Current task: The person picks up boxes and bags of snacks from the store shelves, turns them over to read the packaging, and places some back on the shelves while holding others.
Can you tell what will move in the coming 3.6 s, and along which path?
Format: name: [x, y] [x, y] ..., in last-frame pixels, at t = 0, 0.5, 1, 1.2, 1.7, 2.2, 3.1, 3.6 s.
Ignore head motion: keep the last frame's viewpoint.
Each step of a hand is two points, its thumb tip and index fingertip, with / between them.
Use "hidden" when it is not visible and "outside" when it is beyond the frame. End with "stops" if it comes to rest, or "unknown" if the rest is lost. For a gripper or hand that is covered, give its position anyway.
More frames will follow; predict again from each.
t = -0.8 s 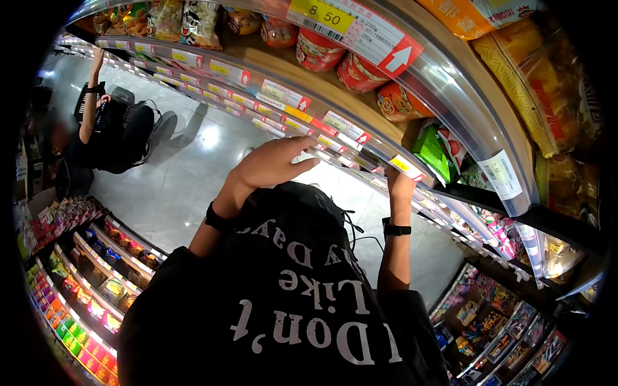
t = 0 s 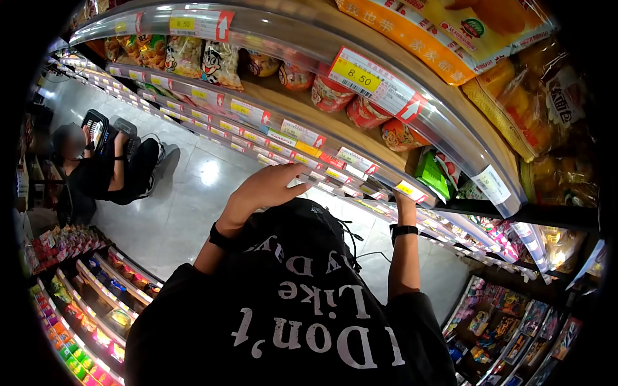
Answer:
light blue Budi's snack box: hidden hidden hidden hidden [388, 200] [357, 211] [359, 200] [352, 209]
left hand: [308, 186]/[303, 172] [302, 187]/[303, 170] [296, 190]/[295, 174] [296, 189]/[295, 174] [308, 194]/[308, 176] [332, 211]/[342, 178] [335, 199]/[347, 180] [335, 181]/[342, 175]
right hand: [391, 182]/[395, 182] [391, 177]/[396, 176] [392, 187]/[398, 182] [393, 195]/[405, 185] [390, 203]/[396, 192] [382, 210]/[399, 189] [380, 214]/[396, 196] [390, 239]/[400, 194]

